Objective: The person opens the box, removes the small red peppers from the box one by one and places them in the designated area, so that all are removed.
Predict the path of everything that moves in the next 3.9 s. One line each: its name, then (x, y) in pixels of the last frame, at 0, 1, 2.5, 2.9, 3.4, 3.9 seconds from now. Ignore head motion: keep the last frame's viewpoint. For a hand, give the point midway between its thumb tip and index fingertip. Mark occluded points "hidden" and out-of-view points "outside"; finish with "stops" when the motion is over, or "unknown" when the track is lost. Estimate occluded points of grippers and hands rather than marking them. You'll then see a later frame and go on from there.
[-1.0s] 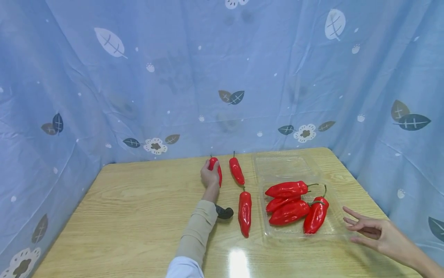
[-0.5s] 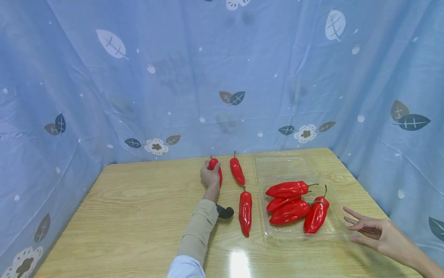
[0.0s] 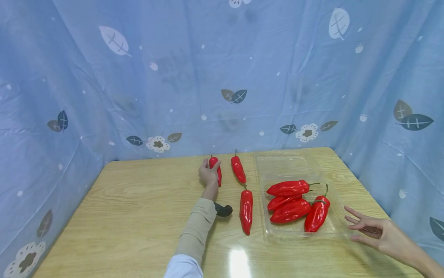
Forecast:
left hand: (214, 160) (228, 181) (330, 206) (330, 200) (329, 209) (335, 209)

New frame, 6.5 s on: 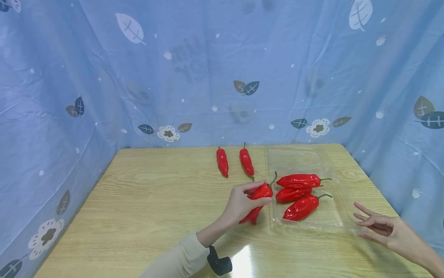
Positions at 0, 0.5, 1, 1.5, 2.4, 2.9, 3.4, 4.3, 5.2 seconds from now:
red pepper: (257, 201) (227, 211) (225, 198) (225, 198) (229, 195) stops
left hand: (270, 191) (231, 191) (224, 180) (223, 181) (224, 177) (245, 186) (290, 197) (329, 201) (329, 209)

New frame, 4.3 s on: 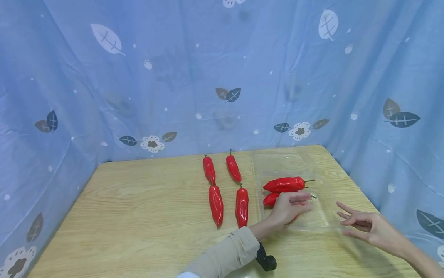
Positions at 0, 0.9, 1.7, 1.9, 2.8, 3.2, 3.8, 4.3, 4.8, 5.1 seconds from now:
red pepper: (295, 211) (295, 211) (302, 216) (302, 209) (268, 205) (234, 198) (199, 200) (185, 177) (183, 167) (186, 171)
left hand: (314, 201) (314, 209) (319, 215) (319, 208) (285, 201) (250, 187) (203, 181) (184, 160) (182, 153) (184, 158)

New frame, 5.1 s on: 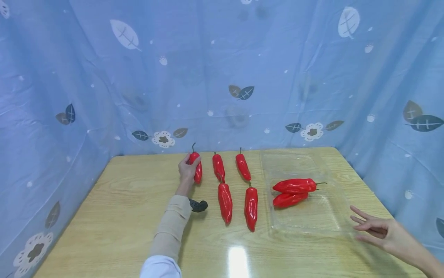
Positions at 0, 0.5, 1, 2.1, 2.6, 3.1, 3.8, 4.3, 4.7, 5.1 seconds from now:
left hand: (195, 155) (196, 158) (197, 158) (197, 157) (200, 155) (225, 172) (283, 213) (300, 208) (311, 201) (313, 188)

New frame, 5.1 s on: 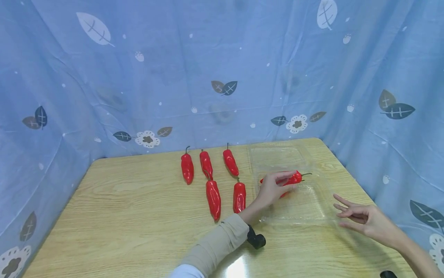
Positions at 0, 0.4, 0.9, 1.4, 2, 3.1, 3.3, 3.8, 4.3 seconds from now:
red pepper: (284, 178) (283, 179) (286, 193) (289, 195) (290, 197) (293, 192) (293, 193) (293, 187) (282, 182)
left hand: (299, 180) (295, 176) (302, 191) (306, 195) (309, 197) (310, 193) (310, 195) (308, 189) (297, 183)

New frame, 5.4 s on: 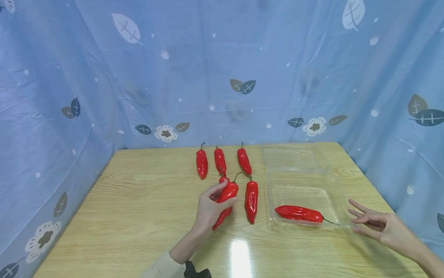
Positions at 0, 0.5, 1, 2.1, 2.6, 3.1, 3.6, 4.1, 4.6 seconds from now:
red pepper: (226, 202) (200, 201) (197, 194) (200, 199) stops
red pepper: (300, 214) (300, 214) (300, 214) (300, 214) (300, 214) (300, 214) (300, 214) (300, 214) (309, 217)
left hand: (233, 189) (201, 185) (198, 180) (202, 185) (197, 182) (229, 200) (277, 205) (313, 205) (333, 207)

